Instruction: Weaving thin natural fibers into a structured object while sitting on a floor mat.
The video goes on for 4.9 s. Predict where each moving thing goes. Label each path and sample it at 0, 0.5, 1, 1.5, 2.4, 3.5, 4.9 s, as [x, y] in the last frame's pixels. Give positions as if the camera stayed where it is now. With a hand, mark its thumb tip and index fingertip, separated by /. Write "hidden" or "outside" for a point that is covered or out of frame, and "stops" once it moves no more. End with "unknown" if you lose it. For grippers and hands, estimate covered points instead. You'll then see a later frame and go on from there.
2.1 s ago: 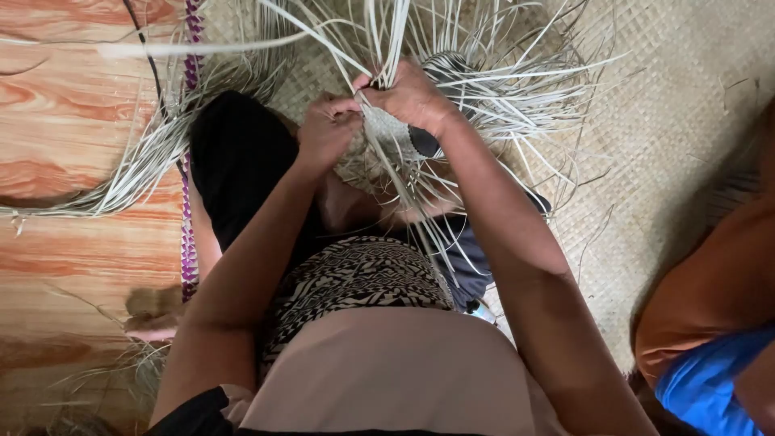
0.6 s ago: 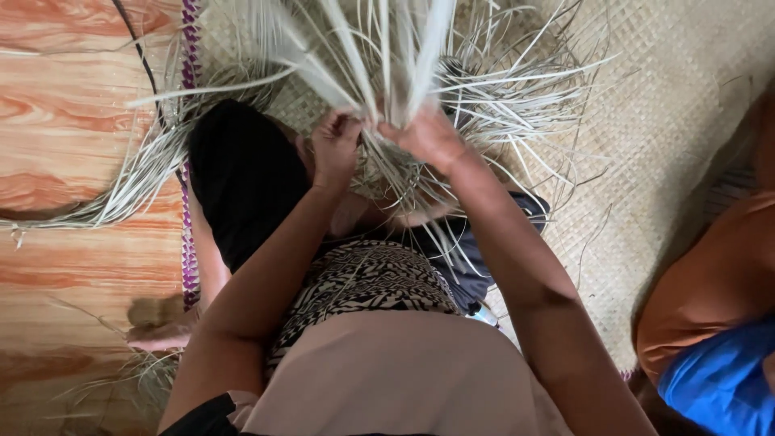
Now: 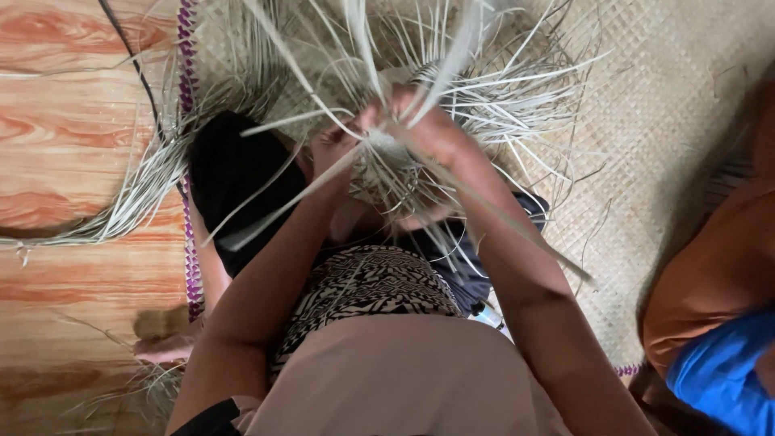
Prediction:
partly woven fiber basket on dark mold: [406, 127] [412, 124] [414, 123] [418, 123] stops
left hand: [362, 132]/[362, 123] [361, 125]/[360, 123] [368, 124]/[371, 115] [370, 128]/[366, 118] [375, 129]/[377, 120] [380, 117]/[378, 116] [381, 119]/[377, 127]
right hand: [371, 120]/[367, 123] [368, 114]/[373, 106] [376, 98]/[370, 105] [384, 117]/[389, 102] [389, 118]/[381, 117] [380, 77]/[387, 91] [392, 94]/[397, 98]

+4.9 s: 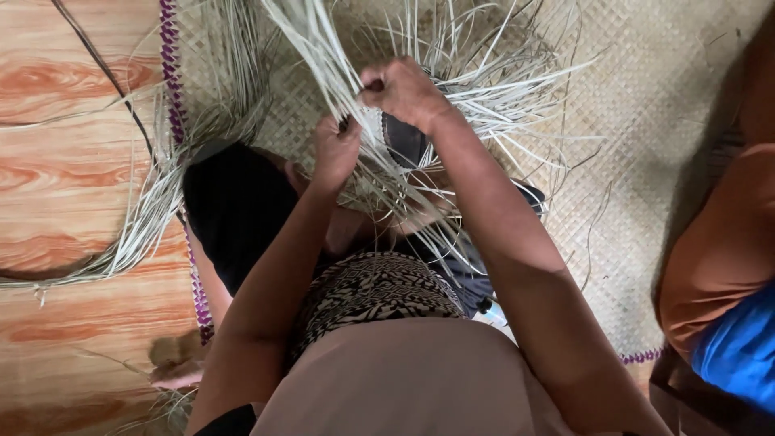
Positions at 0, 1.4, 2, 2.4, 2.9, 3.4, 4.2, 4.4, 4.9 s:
left hand: [359, 125]/[355, 134] [363, 112]/[360, 118] [358, 116]/[355, 104] [365, 111]/[365, 110] [364, 112]/[363, 106] [364, 111]/[363, 111] [370, 106]/[366, 103] [366, 105]/[365, 102] [375, 115]/[377, 94]
right hand: [363, 100]/[368, 103] [371, 121]/[367, 119] [367, 96]/[361, 89] [376, 82]/[364, 83] [382, 79]/[379, 78] [419, 102]/[414, 97] unknown

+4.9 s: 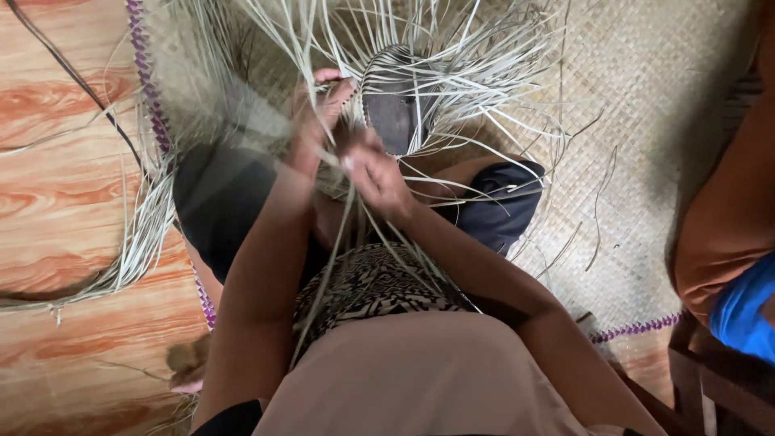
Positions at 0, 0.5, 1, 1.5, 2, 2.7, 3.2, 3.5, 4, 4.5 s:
partly woven fiber basket on dark mold: [383, 105] [387, 105] [387, 104] [389, 112] [397, 114] [376, 105] stops
single pale fiber strip: hidden hidden hidden hidden hidden [386, 128] [347, 142] [306, 145] [327, 128] [357, 135]
left hand: [348, 106]/[346, 85] [272, 46]/[288, 49] [384, 148]/[362, 137] [391, 150]/[383, 152] [372, 167]/[344, 150] [364, 148]/[377, 140] [333, 148]/[341, 145] [255, 172]/[261, 175] [258, 149]/[263, 145] [329, 146]/[330, 141]
right hand: [345, 161]/[339, 167] [400, 197]/[397, 208] [403, 192]/[403, 210] [539, 210]/[532, 212] [576, 227]/[574, 223] [400, 117]/[390, 123] [345, 140]/[352, 146] [363, 118]/[367, 129] [401, 112]/[392, 119] [401, 138]/[386, 123]

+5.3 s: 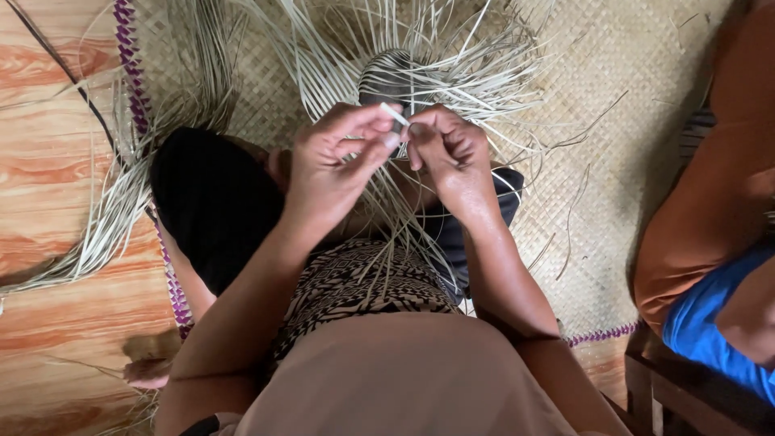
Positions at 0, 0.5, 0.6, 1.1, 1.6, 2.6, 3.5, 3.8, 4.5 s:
single pale fiber strip: [397, 116] [376, 118] [377, 120] [388, 121] [432, 134] hidden [380, 149] [381, 161] [383, 176]
left hand: [387, 134]/[390, 111] [355, 105]/[355, 101] [360, 106]/[360, 104] [332, 99]/[331, 91] [394, 136]/[402, 130] [355, 106]/[363, 114] [367, 154]/[364, 158] [369, 161]/[365, 166] [375, 178]/[380, 178]
right hand: [416, 128]/[400, 140] [422, 147]/[404, 149] [416, 149]/[399, 149] [442, 140]/[432, 148] [465, 146]/[451, 140] [418, 192]/[417, 203] [393, 159]/[384, 154] [385, 173]/[387, 157] [391, 173]/[387, 181]

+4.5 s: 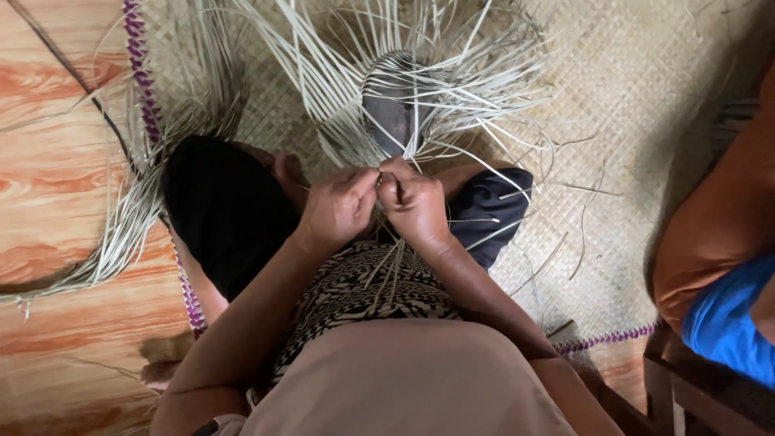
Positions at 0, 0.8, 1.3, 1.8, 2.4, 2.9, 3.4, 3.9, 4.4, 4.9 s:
single pale fiber strip: [379, 178] [375, 147] [350, 118] [273, 143] [310, 138] [275, 169] [302, 139] [260, 190] [284, 154] [287, 146]
left hand: [371, 180]/[377, 180] [356, 163]/[350, 146] [272, 151]/[278, 148] [308, 117]/[320, 119] [278, 177]/[283, 186] [236, 210]/[248, 222] [268, 133]/[277, 125] [306, 135]/[311, 124] [318, 132]/[316, 118] [310, 120]/[318, 116]
right hand: [386, 175]/[383, 183] [379, 154]/[368, 130] [440, 104]/[434, 106] [355, 103]/[350, 104] [355, 103]/[353, 108] [351, 103]/[351, 108] [334, 108]/[335, 113] stops

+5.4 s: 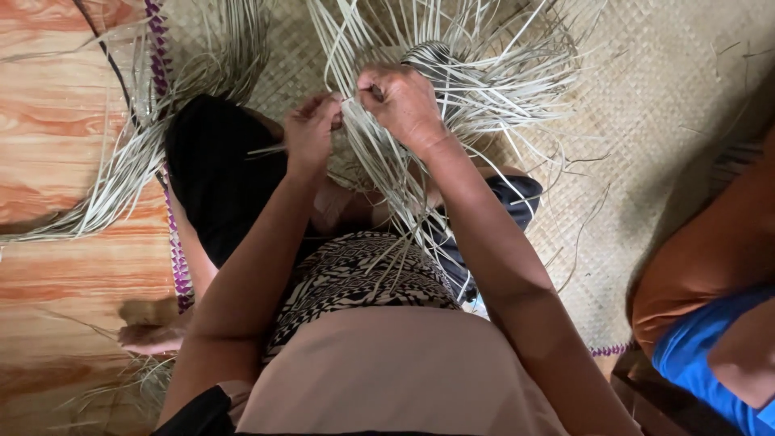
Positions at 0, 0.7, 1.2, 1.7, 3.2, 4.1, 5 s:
single pale fiber strip: [309, 127] [300, 131] [399, 74] hidden hidden hidden hidden
left hand: [335, 103]/[339, 96] [336, 114]/[333, 100] [340, 109]/[343, 105] [338, 108]/[338, 109] [344, 117]/[342, 113] [347, 120]/[348, 113] [335, 112]/[330, 106]
right hand: [368, 90]/[365, 98] [367, 91]/[365, 96] [487, 39]/[490, 28] [661, 37]/[688, 16] [343, 107]/[342, 99] [327, 87]/[333, 87] [345, 128]/[340, 117]

